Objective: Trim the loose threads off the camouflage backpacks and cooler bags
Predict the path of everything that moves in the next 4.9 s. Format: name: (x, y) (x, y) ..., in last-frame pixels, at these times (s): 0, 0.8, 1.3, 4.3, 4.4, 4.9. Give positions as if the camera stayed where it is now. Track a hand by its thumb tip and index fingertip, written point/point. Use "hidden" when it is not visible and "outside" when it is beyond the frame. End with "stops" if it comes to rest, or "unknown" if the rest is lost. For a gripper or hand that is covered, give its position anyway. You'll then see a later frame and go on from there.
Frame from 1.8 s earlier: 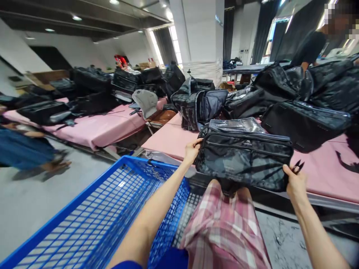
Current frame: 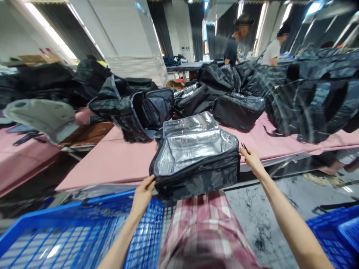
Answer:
camouflage cooler bag with foil lining: (195, 158) (191, 173) (194, 174) stops
black thread snips: (246, 149) (228, 198) (206, 207) stops
left hand: (154, 180)/(156, 175) (179, 221)/(174, 231) (202, 215)/(202, 215) (200, 208)/(202, 210) (200, 209)/(202, 211) (199, 210)/(199, 210)
right hand: (241, 150)/(240, 155) (229, 199)/(225, 190) (209, 207)/(210, 206) (209, 211)/(212, 209) (209, 211)/(212, 209) (206, 208)/(209, 210)

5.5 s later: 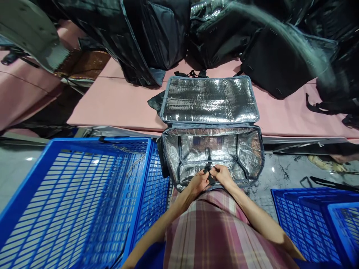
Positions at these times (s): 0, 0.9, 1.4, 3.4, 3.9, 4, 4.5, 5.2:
camouflage cooler bag with foil lining: (211, 136) (211, 136) (212, 135) hidden hidden hidden (215, 143) (215, 144)
black thread snips: (215, 171) (220, 165) (215, 168) hidden hidden hidden (250, 132) (230, 123)

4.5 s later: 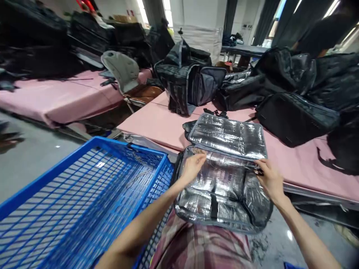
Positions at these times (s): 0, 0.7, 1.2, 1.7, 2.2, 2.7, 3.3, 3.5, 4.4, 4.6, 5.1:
black thread snips: (257, 170) (241, 157) (233, 154) hidden hidden hidden (238, 161) (239, 161) (238, 162) (238, 163) (241, 161)
left hand: (203, 161)/(206, 161) (220, 159)/(222, 160) (221, 159)/(223, 160) (223, 158)/(225, 159) (224, 160)/(226, 162) (216, 151)/(219, 152) (220, 152)/(218, 157) (219, 153)/(216, 157) (223, 155)/(227, 158) (226, 157)/(224, 160) (226, 153)/(225, 157)
right hand: (260, 171)/(254, 163) (240, 158)/(240, 154) (236, 152)/(234, 154) (243, 155)/(237, 153) (240, 154)/(238, 156) (232, 153)/(230, 155) (237, 162)/(237, 163) (237, 161)/(237, 162) (238, 162)/(238, 164) (239, 164)/(239, 165) (239, 160)/(239, 160)

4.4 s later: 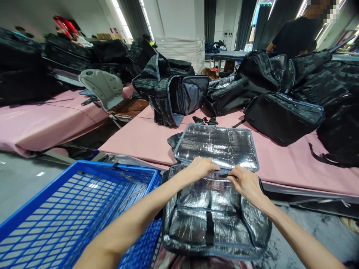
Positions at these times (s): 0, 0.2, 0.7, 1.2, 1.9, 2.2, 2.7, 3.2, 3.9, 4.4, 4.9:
black thread snips: (230, 175) (230, 176) (233, 173) (231, 173) (237, 175) (238, 174) (237, 175) (236, 175) (235, 175) (224, 173) (223, 166)
left hand: (213, 169)/(218, 171) (216, 170)/(215, 173) (216, 165)/(215, 169) (218, 164)/(217, 171) (217, 169)/(217, 173) (217, 168)/(217, 169) (217, 170)/(216, 175) (215, 171)/(215, 172) (213, 171)/(214, 173) (210, 171)/(213, 171) (186, 159)/(187, 159)
right hand: (230, 175)/(230, 177) (230, 176)/(231, 178) (230, 172)/(230, 172) (230, 171)/(230, 174) (236, 174)/(236, 174) (235, 173)/(235, 174) (233, 174)/(234, 175) (233, 173)/(233, 174) (233, 173)/(233, 175) (224, 170)/(224, 172) (226, 168)/(218, 163)

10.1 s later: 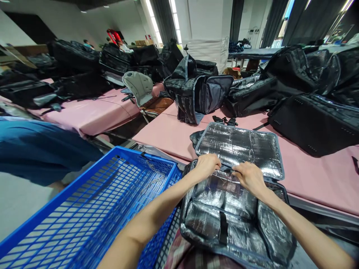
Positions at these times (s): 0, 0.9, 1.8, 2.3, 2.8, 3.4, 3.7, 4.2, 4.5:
camouflage cooler bag with foil lining: (238, 191) (238, 192) (238, 190) (238, 190) (237, 191) (227, 187) (224, 192) stops
black thread snips: (234, 172) (236, 170) (239, 170) (240, 171) (231, 162) (224, 161) (231, 164) (243, 172) (239, 165)
left hand: (219, 166)/(219, 169) (218, 162)/(219, 165) (212, 169)/(214, 169) (217, 161)/(219, 165) (201, 154)/(198, 161) (205, 150)/(198, 156) (204, 148)/(199, 154) (206, 147)/(203, 151) (207, 148)/(203, 152)
right hand: (234, 171)/(233, 170) (234, 170)/(233, 168) (236, 169)/(234, 168) (236, 170)/(235, 169) (229, 164)/(228, 160) (217, 163)/(221, 164) (230, 168)/(231, 170) (245, 171)/(239, 169) (240, 168)/(238, 171)

